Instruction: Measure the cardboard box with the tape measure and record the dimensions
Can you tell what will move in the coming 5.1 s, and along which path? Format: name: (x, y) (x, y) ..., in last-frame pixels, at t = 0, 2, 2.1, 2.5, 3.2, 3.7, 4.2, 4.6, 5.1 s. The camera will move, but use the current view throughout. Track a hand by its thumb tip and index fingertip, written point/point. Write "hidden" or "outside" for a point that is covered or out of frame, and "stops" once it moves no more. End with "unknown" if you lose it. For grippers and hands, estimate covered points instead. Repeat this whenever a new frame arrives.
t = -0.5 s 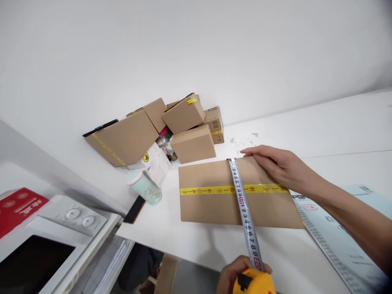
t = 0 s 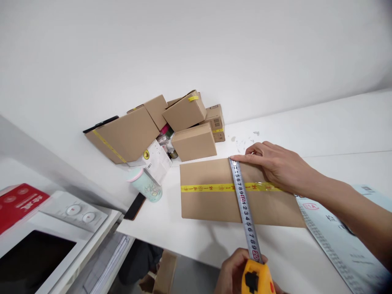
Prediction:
yellow tape measure: (257, 279) (231, 275) (214, 256) (205, 195) (201, 185) stops
black and clear pen: (330, 202) (330, 202) (330, 202) (329, 198) (357, 192) (349, 188) (353, 192) stops
left hand: outside/(262, 263) (241, 269)/(215, 220) (226, 247)/(201, 205) (214, 191)/(207, 173) (354, 254)/(318, 214) (351, 251)/(319, 213) stops
right hand: (257, 160)/(232, 160) (331, 230)/(326, 224) (326, 193)/(334, 200) (324, 186)/(313, 184) (307, 182)/(307, 190) (304, 189)/(320, 199) (306, 190)/(320, 201) stops

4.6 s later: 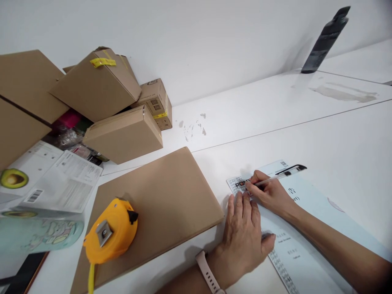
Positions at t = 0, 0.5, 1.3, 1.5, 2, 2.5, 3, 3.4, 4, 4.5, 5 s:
black and clear pen: (275, 176) (277, 178) (276, 177) (280, 175) (280, 177) (279, 176) (279, 176) (280, 176) (281, 176) (259, 200) (275, 238)
left hand: (278, 235)/(254, 201) (277, 235)/(254, 201) (278, 236)/(255, 202) (277, 236)/(255, 202) (277, 235)/(255, 201) (277, 236)/(255, 202) (277, 235)/(255, 202) (277, 235)/(255, 202) (277, 235)/(255, 202) (282, 242)/(275, 222) (127, 240)/(95, 218)
right hand: (245, 183)/(254, 189) (245, 181)/(255, 187) (246, 182)/(256, 187) (247, 181)/(257, 186) (247, 180)/(257, 187) (246, 180)/(257, 187) (248, 181)/(258, 186) (248, 181)/(259, 187) (248, 180)/(260, 187) (259, 180)/(240, 172) (251, 175)/(244, 165)

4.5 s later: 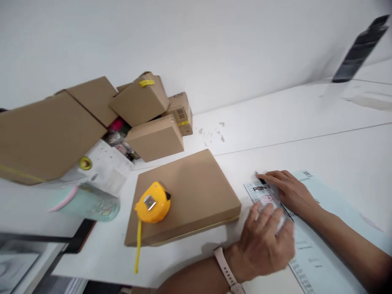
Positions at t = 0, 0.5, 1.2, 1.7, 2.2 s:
yellow tape measure: (153, 203) (156, 205) outside (95, 229) (107, 212)
black and clear pen: (274, 196) (287, 226) stops
left hand: (298, 242)/(293, 224) (165, 211)/(145, 191) outside/(185, 250) (83, 226)/(99, 216) (97, 205)/(110, 202)
right hand: (279, 186)/(258, 177) (270, 180)/(262, 171) (210, 264)/outside (223, 169)/(235, 181) (208, 169)/(220, 180)

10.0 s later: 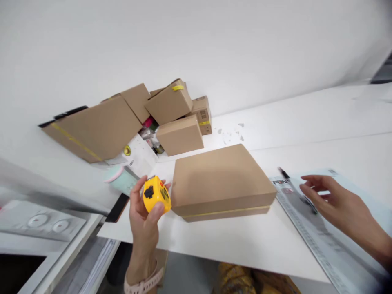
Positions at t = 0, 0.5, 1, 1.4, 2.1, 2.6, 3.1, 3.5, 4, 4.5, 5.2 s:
yellow tape measure: (157, 195) (207, 173) (201, 170) stops
black and clear pen: (298, 191) (298, 191) (334, 155) (327, 182) (329, 178) (325, 180) (327, 179) (327, 177) stops
left hand: (163, 198)/(147, 178) (214, 173)/(209, 156) (338, 257)/(308, 213) (344, 245)/(307, 203) (342, 239)/(306, 199) (341, 240)/(307, 200) (341, 241)/(307, 202) stops
right hand: (298, 185)/(302, 184) (282, 180)/(290, 174) (305, 165)/(295, 164) (285, 173)/(284, 179) (287, 177)/(299, 186) (286, 179)/(298, 187) (288, 178)/(300, 187) (288, 179)/(299, 186) (288, 178)/(302, 186) stops

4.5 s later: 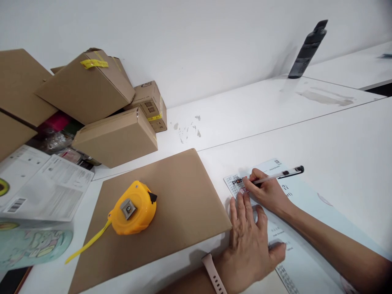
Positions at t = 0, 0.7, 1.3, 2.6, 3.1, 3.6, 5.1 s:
yellow tape measure: (133, 208) (133, 208) (133, 208) (133, 208) (133, 208) (141, 204) (69, 224)
black and clear pen: (274, 176) (274, 175) (281, 179) (272, 176) (258, 189) (253, 191) (253, 191)
left hand: (288, 245)/(259, 206) (288, 245)/(259, 205) (288, 244)/(259, 205) (288, 244)/(259, 205) (287, 244)/(260, 206) (154, 220)/(130, 196) (27, 234)/(57, 228)
right hand: (242, 179)/(253, 185) (243, 179)/(254, 186) (245, 178)/(249, 179) (244, 182)/(253, 187) (257, 174)/(244, 172) (263, 165)/(257, 152) (193, 176)/(204, 174)

